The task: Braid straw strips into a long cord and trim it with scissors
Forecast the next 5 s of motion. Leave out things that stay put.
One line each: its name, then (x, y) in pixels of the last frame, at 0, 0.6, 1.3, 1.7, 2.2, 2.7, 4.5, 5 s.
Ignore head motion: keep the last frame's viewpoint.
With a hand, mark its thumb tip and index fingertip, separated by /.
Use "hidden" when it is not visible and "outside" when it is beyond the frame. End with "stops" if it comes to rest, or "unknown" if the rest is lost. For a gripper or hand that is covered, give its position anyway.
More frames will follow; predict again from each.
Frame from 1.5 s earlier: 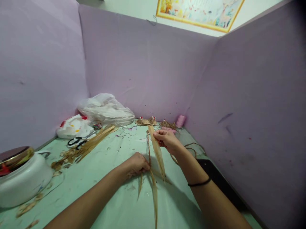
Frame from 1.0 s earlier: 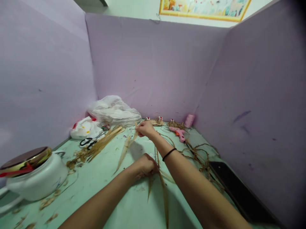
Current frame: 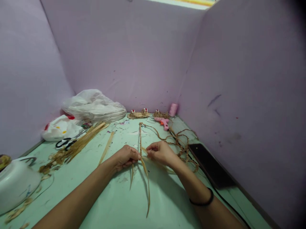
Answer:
tapered straw strip: (160, 163) (161, 167) (164, 169) (158, 177) (151, 187) (121, 184) hidden (130, 197)
left hand: (141, 158)/(137, 160) (142, 158)/(138, 159) (142, 158)/(139, 160) (141, 159)/(139, 161) (140, 162)/(138, 163) (144, 156)/(142, 159) (149, 172)/(149, 174) (143, 168)/(138, 172)
right hand: (149, 154)/(147, 155) (149, 156)/(148, 161) (145, 154)/(147, 159) (145, 160)/(145, 162) (143, 163)/(145, 167) (140, 157)/(142, 159) (144, 163)/(144, 159) (146, 160)/(145, 156)

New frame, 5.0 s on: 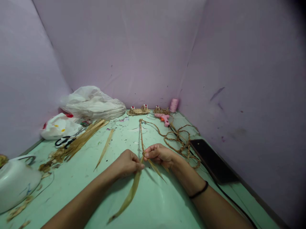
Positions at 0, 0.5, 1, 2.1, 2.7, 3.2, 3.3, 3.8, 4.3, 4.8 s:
tapered straw strip: (131, 194) (129, 193) (124, 192) (131, 194) (123, 192) (127, 193) (127, 194) (120, 187) (142, 186) (163, 185)
left hand: (144, 165)/(139, 169) (143, 159)/(142, 161) (141, 166)/(139, 170) (146, 156)/(145, 160) (143, 160)/(143, 163) (144, 159)/(142, 161) (145, 159)/(143, 161) (142, 162)/(138, 166) (146, 172)/(146, 176) (146, 161)/(143, 164)
right hand: (146, 156)/(146, 153) (144, 160)/(144, 156) (146, 157)/(145, 154) (145, 157)/(145, 155) (147, 162)/(146, 165) (148, 154)/(147, 158) (149, 151)/(148, 154) (144, 160)/(145, 162) (143, 160)/(145, 160) (139, 161)/(144, 160)

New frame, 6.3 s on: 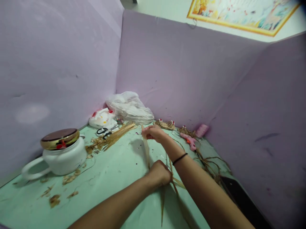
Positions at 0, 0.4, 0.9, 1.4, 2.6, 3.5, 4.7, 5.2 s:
braided straw cord: (170, 163) (173, 156) (176, 157) (176, 157) (176, 157) (176, 156) (174, 157) (179, 156)
flat straw strip: (146, 148) (209, 195) (188, 181) (184, 180) hidden (158, 204) hidden outside
tapered straw strip: (185, 211) (188, 216) (190, 217) (190, 216) (190, 218) (195, 220) hidden (198, 206)
left hand: (172, 176)/(172, 175) (172, 178)/(173, 181) (175, 177)/(174, 180) (176, 176)/(173, 180) (175, 177)/(174, 181) (178, 177)/(173, 181) (173, 189)/(173, 185) (186, 180)/(182, 185)
right hand: (144, 132)/(146, 132) (186, 168)/(185, 168) (183, 174)/(180, 174) (179, 173)/(176, 172) (178, 177)/(177, 180) (175, 176)/(180, 177) (176, 179)/(177, 178) (181, 179)/(180, 175)

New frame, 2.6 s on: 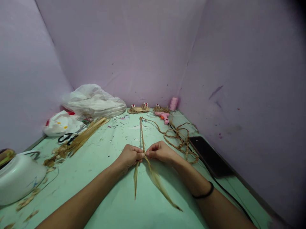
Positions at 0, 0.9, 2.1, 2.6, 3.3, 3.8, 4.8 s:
flat straw strip: hidden (128, 186) hidden (128, 207) (134, 193) (129, 197) (132, 192)
tapered straw strip: (159, 184) (162, 185) hidden (162, 173) (162, 176) hidden hidden
left hand: (145, 156)/(144, 160) (146, 155)/(143, 160) (143, 167)/(146, 163) (147, 156)/(147, 162) (146, 157)/(144, 164) (142, 160)/(144, 163) (145, 158)/(142, 162)
right hand: (147, 155)/(147, 158) (143, 155)/(148, 154) (145, 158)/(145, 156) (147, 157)/(147, 153) (147, 159)/(147, 156) (149, 160)/(148, 164) (145, 157)/(146, 158)

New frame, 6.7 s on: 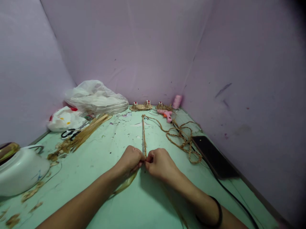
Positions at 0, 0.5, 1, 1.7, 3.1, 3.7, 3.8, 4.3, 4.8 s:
flat straw strip: (175, 207) (167, 187) (176, 194) (165, 179) (140, 193) (140, 189) (140, 188) (142, 184) (142, 186)
tapered straw strip: (125, 184) (128, 185) hidden hidden hidden (128, 172) stops
long narrow straw strip: hidden hidden hidden hidden hidden (96, 121) (97, 121) (92, 114) (102, 146)
thin straw strip: hidden hidden hidden hidden hidden hidden hidden (93, 112) (102, 144)
left hand: (144, 160)/(142, 163) (146, 159)/(143, 161) (142, 162)/(140, 168) (146, 158)/(145, 162) (144, 162)/(142, 166) (92, 125)/(93, 123) (94, 125)/(95, 124) (95, 114)/(94, 114) (105, 126)/(101, 129)
right hand: (147, 163)/(146, 166) (150, 151)/(150, 154) (146, 160)/(146, 161) (144, 159)/(145, 158) (146, 159)/(148, 163) (142, 162)/(145, 165) stops

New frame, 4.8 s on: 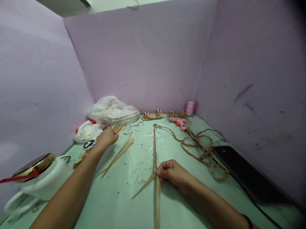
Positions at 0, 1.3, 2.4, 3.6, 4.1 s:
flat straw strip: (158, 202) (157, 213) hidden hidden hidden
tapered straw strip: (144, 186) (143, 187) (163, 191) hidden hidden
long narrow straw strip: (117, 156) (128, 192) (154, 213) (149, 212) (147, 212)
left hand: (119, 137)/(116, 140) (149, 179)/(147, 179) (159, 175)/(154, 178) (159, 174)/(158, 179) (158, 172)/(157, 177)

